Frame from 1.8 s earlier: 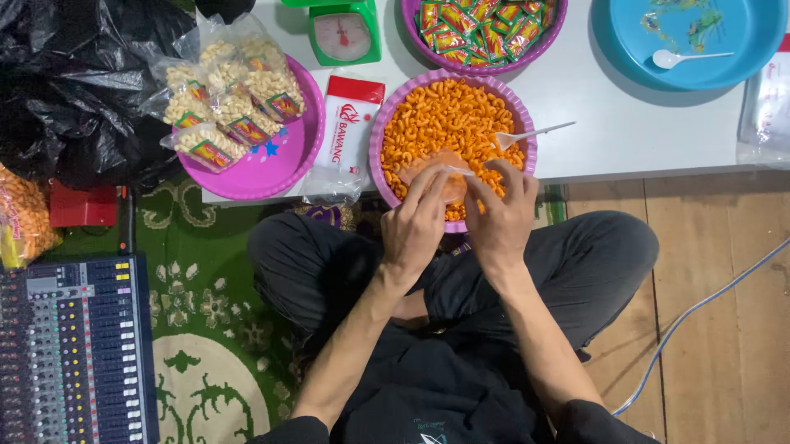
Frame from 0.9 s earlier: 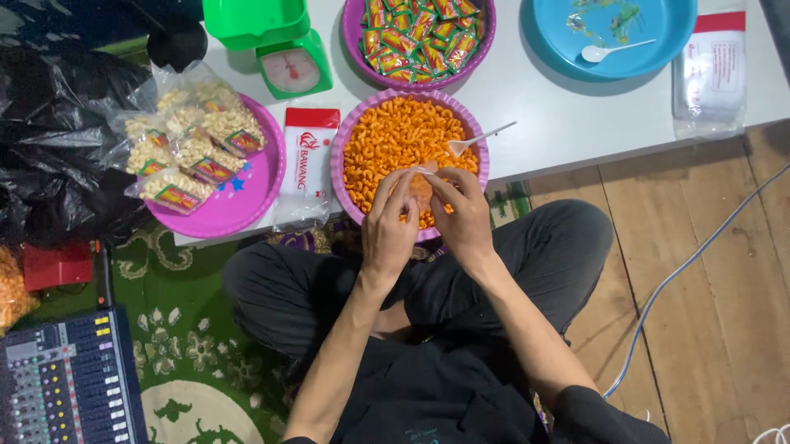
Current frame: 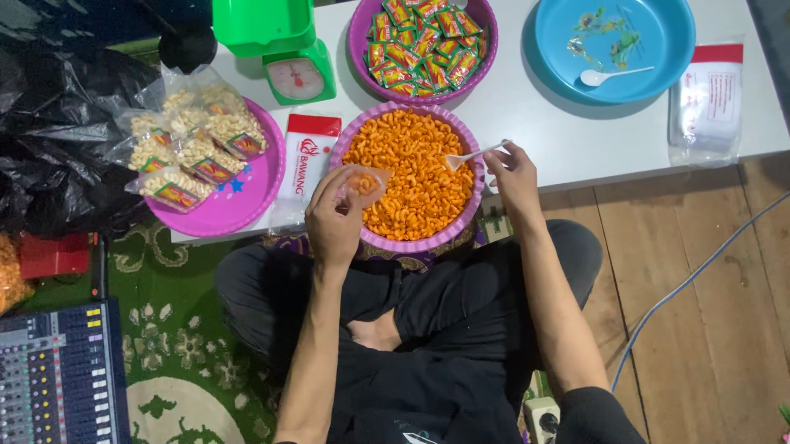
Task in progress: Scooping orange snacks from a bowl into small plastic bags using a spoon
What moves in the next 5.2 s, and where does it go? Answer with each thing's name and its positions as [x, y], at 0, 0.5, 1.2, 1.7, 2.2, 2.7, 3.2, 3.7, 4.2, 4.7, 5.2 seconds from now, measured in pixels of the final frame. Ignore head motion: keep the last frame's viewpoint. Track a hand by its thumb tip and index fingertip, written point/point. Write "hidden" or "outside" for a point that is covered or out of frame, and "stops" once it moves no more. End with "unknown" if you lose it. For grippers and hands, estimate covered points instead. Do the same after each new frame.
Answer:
small clear plastic bag: [363, 186] [350, 191] [356, 186] [353, 187] [364, 186] [370, 189] [375, 194] [375, 201] [376, 201] [375, 206] [357, 211]
white plastic spoon: [475, 154] [438, 169] [463, 144] [457, 149] [465, 152] [457, 156] stops
left hand: [354, 192]/[357, 172] [352, 202]/[340, 174] [357, 210]/[342, 169] [355, 206]/[338, 170] [367, 203]/[353, 169] [377, 207]/[351, 177] [383, 213]/[350, 177] [394, 222]/[368, 178] [333, 177]/[369, 182] [356, 176]/[382, 175] [325, 179]/[342, 173]
right hand: [483, 152]/[504, 143] [444, 171]/[437, 165] [468, 142]/[465, 139] [472, 148]/[465, 144] [473, 146]/[468, 147] [464, 150]/[463, 152] [474, 151]/[512, 137] [395, 200]/[384, 202] [381, 215]/[380, 184] [396, 204]/[383, 206] [385, 221]/[373, 195]

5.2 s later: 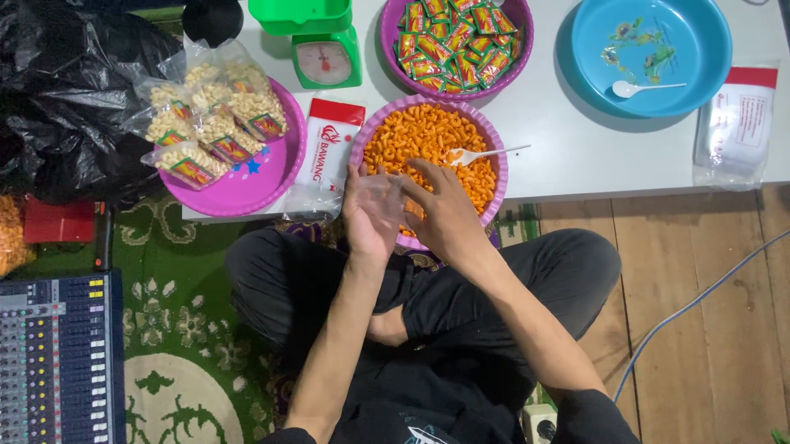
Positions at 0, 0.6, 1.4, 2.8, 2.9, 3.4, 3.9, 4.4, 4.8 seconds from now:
small clear plastic bag: [379, 202] [368, 204] [405, 197] [421, 182] [425, 181] [425, 193] [422, 191] [399, 175] [413, 183]
left hand: [350, 167]/[365, 162] [334, 172]/[353, 160] [421, 210]/[400, 195] [414, 205]/[395, 202] [406, 211]/[411, 209] [419, 202]/[423, 192] [411, 206]/[427, 189] [415, 207]/[426, 177] [411, 208]/[423, 181]
right hand: [407, 215]/[399, 187] [402, 220]/[383, 188] [422, 199]/[424, 169] [447, 192]/[455, 175] [453, 189]/[454, 180] [458, 193]/[452, 183] [447, 203]/[436, 187] [445, 194]/[438, 186] [440, 195]/[440, 185]

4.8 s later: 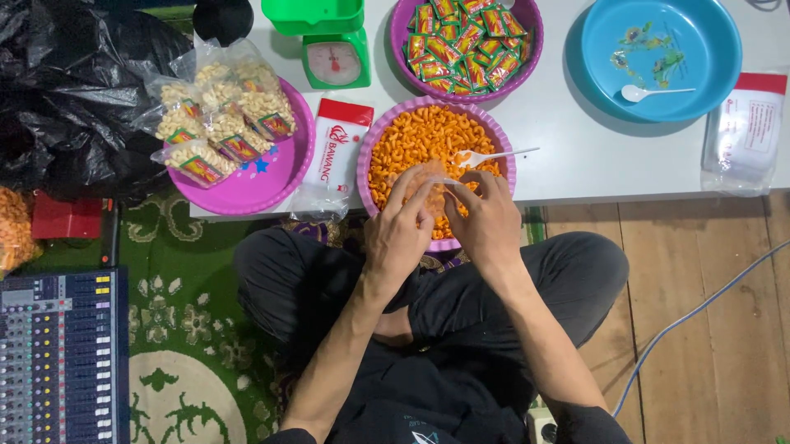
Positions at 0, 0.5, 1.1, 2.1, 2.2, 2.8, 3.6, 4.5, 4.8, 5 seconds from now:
small clear plastic bag: [423, 184] [425, 187] [394, 208] [397, 212] [397, 211] [394, 209] [396, 212] [395, 209] [398, 204] [386, 200]
white plastic spoon: [495, 155] [495, 155] [495, 155] [491, 147] [485, 150] [484, 165] [488, 162] [493, 161] [475, 175] [503, 156]
left hand: [421, 209]/[434, 182] [440, 221]/[387, 181] [416, 217]/[387, 183] [429, 220]/[397, 193] [429, 219]/[395, 191] [425, 218]/[394, 190] [425, 221]/[393, 189] [421, 218]/[388, 186] [421, 218]/[391, 184] [407, 219]/[378, 182]
right hand: [449, 196]/[450, 186] [440, 197]/[429, 193] [504, 166]/[510, 159] [502, 132]/[509, 135] [489, 148]/[491, 145] [491, 167]/[481, 164] [501, 159]/[496, 156] [496, 157]/[494, 152] [480, 172]/[473, 168] [514, 155]/[510, 150]

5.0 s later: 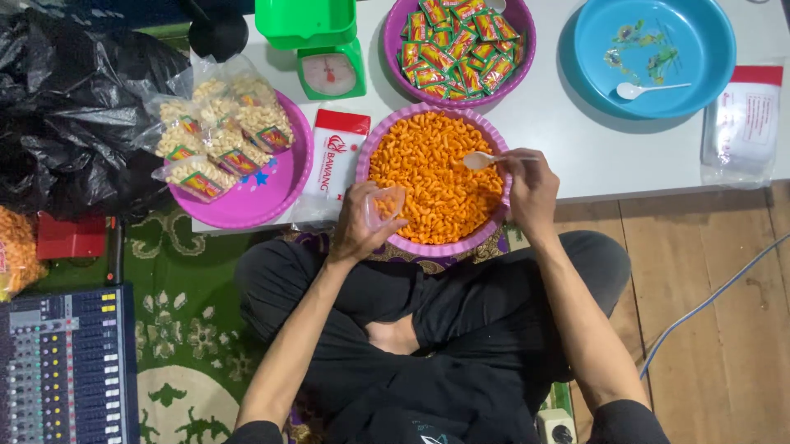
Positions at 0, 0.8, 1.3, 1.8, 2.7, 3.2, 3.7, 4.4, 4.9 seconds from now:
white plastic spoon: [499, 159] [485, 166] [506, 153] [481, 166] [446, 171] [447, 180] [478, 169] [484, 156] [487, 116]
right hand: [509, 159]/[505, 154] [495, 159]/[494, 156] [517, 153]/[516, 149] [480, 165]/[472, 162] [448, 168]/[441, 166] [460, 176]/[452, 175] [490, 169]/[480, 164] [496, 163]/[490, 160] [497, 125]/[495, 121]

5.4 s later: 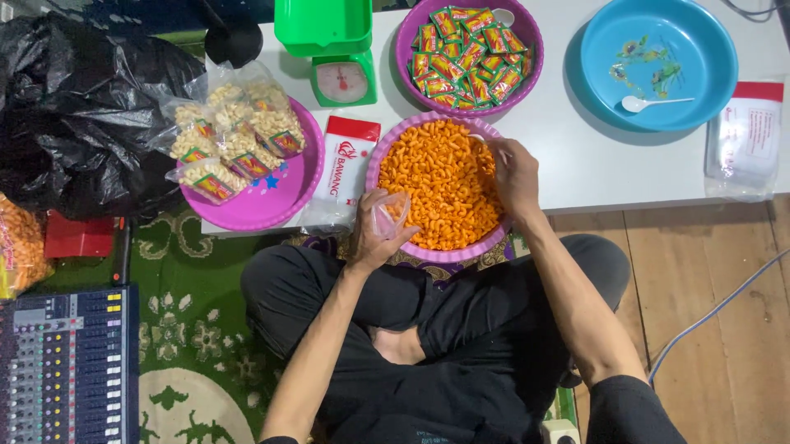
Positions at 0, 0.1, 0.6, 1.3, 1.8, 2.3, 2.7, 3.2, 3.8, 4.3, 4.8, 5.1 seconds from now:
white plastic spoon: [489, 143] [486, 144] [485, 162] [492, 162] [471, 177] [465, 182] [501, 166] [485, 167] [481, 167] [486, 167] stops
right hand: [492, 149]/[489, 144] [490, 150]/[486, 146] [497, 172]/[487, 163] [488, 163]/[485, 158] [482, 175]/[474, 172] [476, 183]/[471, 181] [510, 166]/[507, 162] [488, 167]/[486, 162] [484, 164]/[486, 160] [494, 160]/[499, 158] [499, 159]/[501, 154] [488, 161]/[490, 158]

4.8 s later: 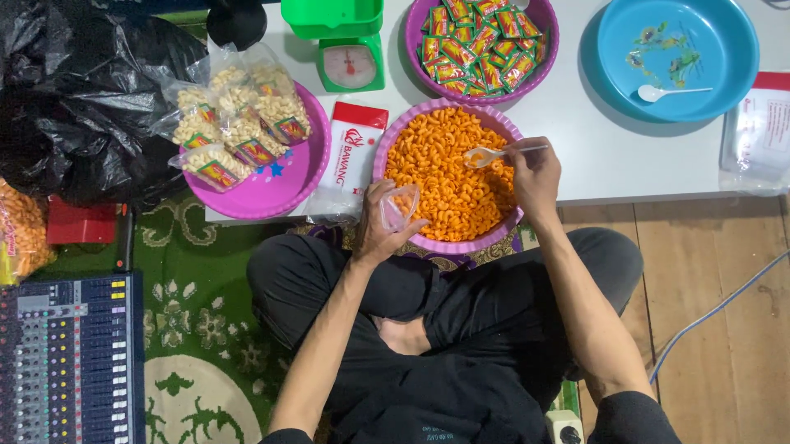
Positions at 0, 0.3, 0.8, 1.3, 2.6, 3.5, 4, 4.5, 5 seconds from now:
small clear plastic bag: [399, 208] [398, 208] [398, 208] [397, 208] [420, 206] [424, 210] [416, 215] [417, 208] [413, 199]
white plastic spoon: [504, 153] [498, 155] [508, 153] [516, 155] [446, 185] [439, 197] [423, 198] stops
left hand: [426, 221]/[392, 184] [424, 221]/[391, 184] [425, 220]/[391, 184] [426, 221]/[400, 188] [441, 222]/[416, 189] [453, 214]/[412, 172] [439, 213]/[406, 171] [437, 208]/[407, 174] [430, 204]/[402, 172]
right hand: [512, 150]/[513, 145] [500, 152]/[502, 149] [511, 147]/[517, 146] [523, 147]/[531, 146] [449, 191]/[440, 185] [443, 202]/[435, 198] [433, 206]/[424, 205] [433, 217]/[436, 223] [444, 211]/[432, 205]

